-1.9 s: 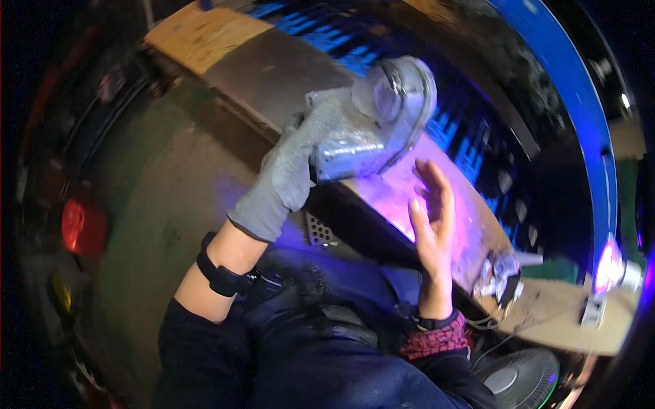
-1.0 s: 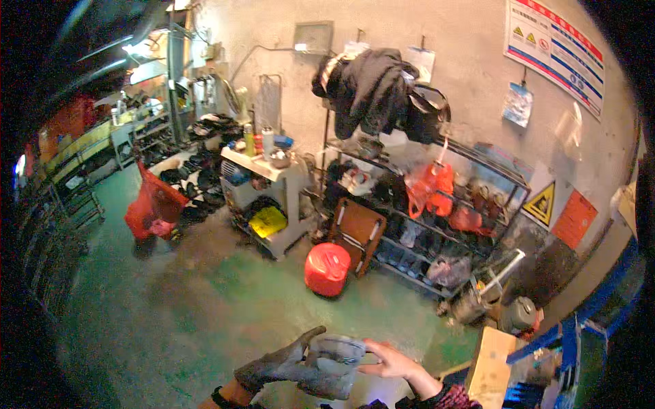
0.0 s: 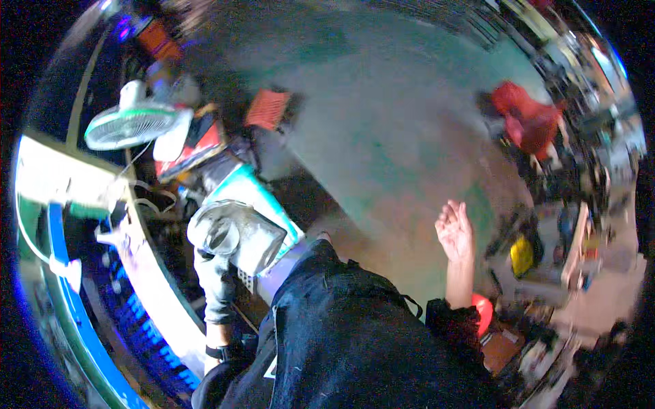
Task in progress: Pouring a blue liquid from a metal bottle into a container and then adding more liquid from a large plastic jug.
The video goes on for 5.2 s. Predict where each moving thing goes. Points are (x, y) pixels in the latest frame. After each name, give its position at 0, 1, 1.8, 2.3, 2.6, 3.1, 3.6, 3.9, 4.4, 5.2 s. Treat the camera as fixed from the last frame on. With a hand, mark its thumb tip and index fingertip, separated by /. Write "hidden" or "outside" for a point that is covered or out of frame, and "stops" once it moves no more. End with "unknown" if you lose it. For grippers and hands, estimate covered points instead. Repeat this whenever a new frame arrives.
translucent plastic glue container: (241, 235) (289, 277) (290, 252) (233, 183) (222, 186) (214, 197) (213, 207) (212, 232) (237, 272) (225, 257)
green-topped stool: (258, 207) (247, 225) (301, 267) stops
small red woven stool: (268, 109) (268, 109) (268, 109) (268, 109) (265, 102) (284, 145) hidden hidden hidden hidden
left hand: (227, 240)/(217, 225) (289, 289)/(286, 293) (291, 247)/(291, 259) (234, 181)/(229, 191) (226, 186)/(217, 194) (216, 199)/(208, 206) (216, 213)/(212, 210) (216, 236)/(211, 238) (240, 278)/(235, 282) (225, 260)/(220, 261)
right hand: (464, 204)/(448, 199) (241, 180)/(234, 171) (275, 243)/(274, 245) (280, 115)/(283, 119) (272, 111)/(278, 115) (294, 141)/(297, 137) (287, 187)/(287, 190) (272, 191)/(273, 194) (256, 217)/(258, 223) (248, 215)/(248, 218)

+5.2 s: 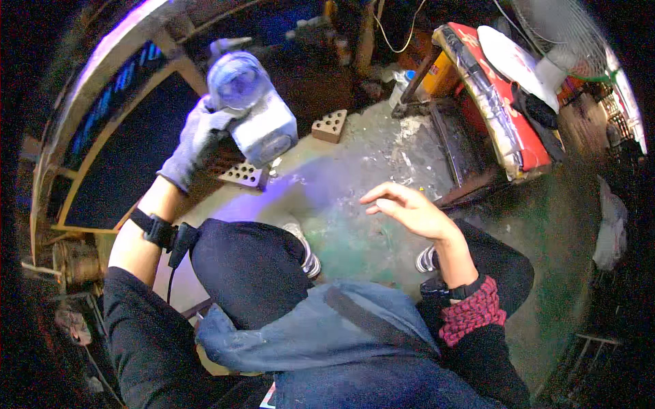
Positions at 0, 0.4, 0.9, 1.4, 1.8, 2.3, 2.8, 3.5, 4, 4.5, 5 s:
translucent plastic glue container: (252, 107) (295, 125) (306, 138) (298, 149) stops
metal bottle with yellow label: (400, 90) (400, 90) (404, 89) (382, 94) (358, 172) (359, 190) (355, 195) (373, 144) (408, 170) (435, 177) (445, 188)
blue bottle cap: (408, 76) (408, 76) (397, 76) (384, 78) (378, 103) (368, 143) (353, 148) (377, 147) (416, 145) (431, 141) (447, 137)
crumpled clear plastic bag: hidden (385, 70) (397, 77) (370, 84) (340, 127) (329, 148) (323, 164) (325, 160) (366, 177) (380, 108) (378, 133)
left hand: (243, 106)/(246, 94) (295, 119)/(290, 112) (311, 131)/(307, 124) (281, 137)/(277, 126) (348, 141)/(359, 128) (357, 148)/(368, 145) (353, 156)/(357, 149) (365, 77)/(355, 84) (423, 147)/(410, 142) (411, 70)/(410, 77) (439, 132)/(434, 122)
right hand: (377, 206)/(368, 203) (383, 172)/(380, 172) (409, 68)/(410, 64) (381, 83)/(387, 73) (355, 149)/(358, 133) (363, 170)/(366, 158) (350, 172)/(353, 157) (357, 149)/(389, 114) (403, 188)/(437, 158) (443, 193)/(474, 169) (464, 219)/(476, 166)

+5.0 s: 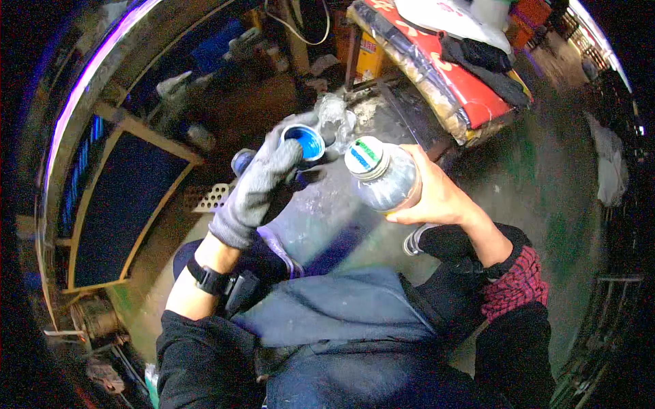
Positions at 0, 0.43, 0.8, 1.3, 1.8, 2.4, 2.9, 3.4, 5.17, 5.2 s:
metal bottle with yellow label: (385, 178) (344, 219) (310, 216) (336, 208) (347, 222) (345, 225) (346, 228) (342, 228) stops
blue bottle cap: (303, 143) (292, 193) (269, 201) (284, 201) (305, 216) (308, 226) (314, 227) stops
left hand: (294, 140)/(313, 122) (281, 195)/(312, 190) (272, 195)/(294, 184) (296, 211)/(283, 188) (314, 235)/(305, 197) (312, 239)/(312, 211) (322, 245)/(315, 212) (323, 249)/(313, 214) stops
right hand: (390, 217)/(395, 149) (346, 249)/(347, 190) (306, 240)/(323, 185) (344, 235)/(336, 168) (365, 243)/(334, 193) (362, 242)/(328, 196) (366, 245)/(330, 197) (362, 242)/(322, 199) stops

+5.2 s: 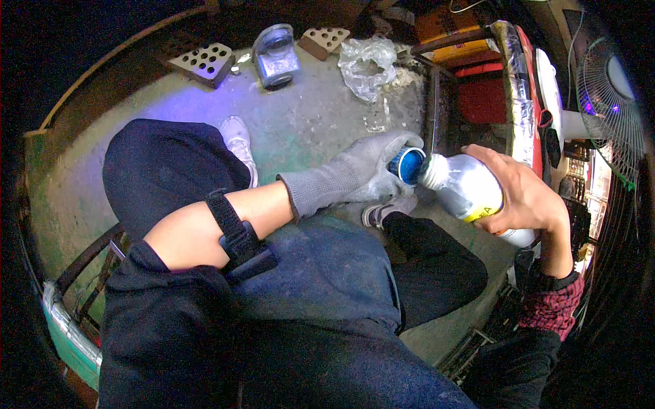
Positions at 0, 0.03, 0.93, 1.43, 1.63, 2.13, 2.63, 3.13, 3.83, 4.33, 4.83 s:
metal bottle with yellow label: (471, 192) (471, 193) (470, 196) (467, 196) (470, 197) (469, 194) (462, 193) (454, 168) (423, 85) (417, 91) (418, 94)
blue bottle cap: (409, 166) (409, 166) (409, 165) (407, 166) (410, 165) (408, 163) (406, 159) (408, 137) (410, 89) (403, 66) (394, 65)
left hand: (410, 195)/(421, 150) (410, 195)/(421, 150) (408, 197)/(420, 151) (409, 196)/(419, 154) (409, 196)/(417, 153) (408, 195)/(415, 151) (410, 193)/(417, 148) (411, 171)/(418, 121) (417, 116)/(408, 70) (410, 92)/(401, 48) (404, 92)/(389, 46)
right hand: (485, 220)/(470, 152) (485, 220)/(470, 151) (483, 223)/(469, 154) (480, 223)/(467, 155) (481, 223)/(469, 156) (481, 223)/(468, 155) (474, 223)/(466, 156) (454, 200)/(464, 128) (409, 90)/(442, 84) (405, 91)/(435, 96) (408, 94)/(436, 97)

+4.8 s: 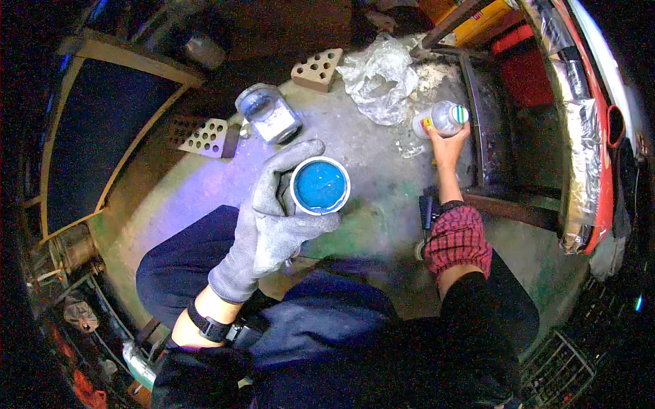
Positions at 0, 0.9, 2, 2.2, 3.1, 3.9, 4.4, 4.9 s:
translucent plastic glue container: (268, 113) (268, 113) (268, 113) (268, 113) (268, 113) (318, 115) (311, 108) (307, 110)
blue bottle cap: (319, 185) (294, 232) (302, 261) (307, 250) (328, 132) (301, 92) (291, 82) (271, 85)
left hand: (337, 223)/(311, 151) (321, 247)/(300, 175) (321, 269)/(299, 189) (294, 271)/(277, 195) (223, 138)/(210, 110) (291, 120)/(296, 105) (281, 110)/(286, 101) (280, 110)/(286, 104)
right hand: (428, 126)/(465, 118) (343, 206)/(333, 203) (358, 230)/(344, 227) (357, 226)/(344, 225) (370, 134)/(362, 137) (331, 93)/(327, 98) (313, 83)/(320, 85) (299, 98)/(299, 81)

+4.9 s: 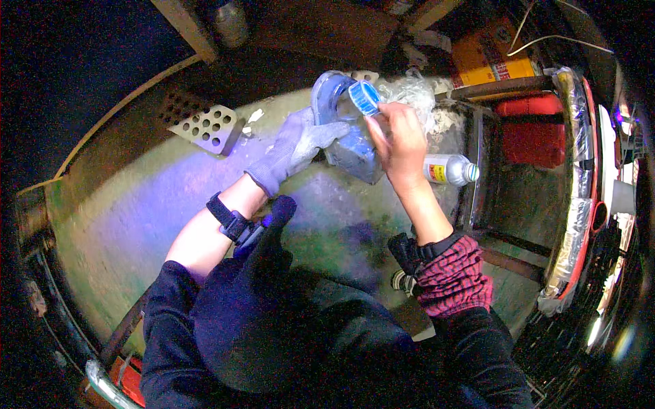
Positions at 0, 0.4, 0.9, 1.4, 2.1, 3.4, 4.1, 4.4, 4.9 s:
translucent plastic glue container: (346, 128) (342, 131) (339, 124) (325, 110) (332, 116) (428, 111) stops
blue bottle cap: (364, 98) (360, 101) (361, 98) (367, 78) (381, 77) hidden (513, 161) (512, 163) hidden
crumpled clear plastic bag: (409, 94) (409, 94) (409, 94) (409, 94) (409, 94) (409, 94) (458, 166) (459, 166) (454, 163)
left hand: (344, 127)/(343, 119) (342, 131)/(343, 123) (338, 126)/(341, 114) (316, 122)/(315, 104) (316, 125)/(307, 105) (382, 73)/(389, 59) (498, 155)/(509, 150) (497, 164)/(508, 156) (496, 151)/(503, 152)
right hand: (372, 121)/(383, 104) (369, 125)/(381, 110) (368, 115)/(379, 101) (375, 83)/(372, 88) (422, 199)/(413, 221) (424, 138)/(429, 134) (488, 168)/(494, 166) (483, 171)/(497, 166) (466, 165)/(484, 159)

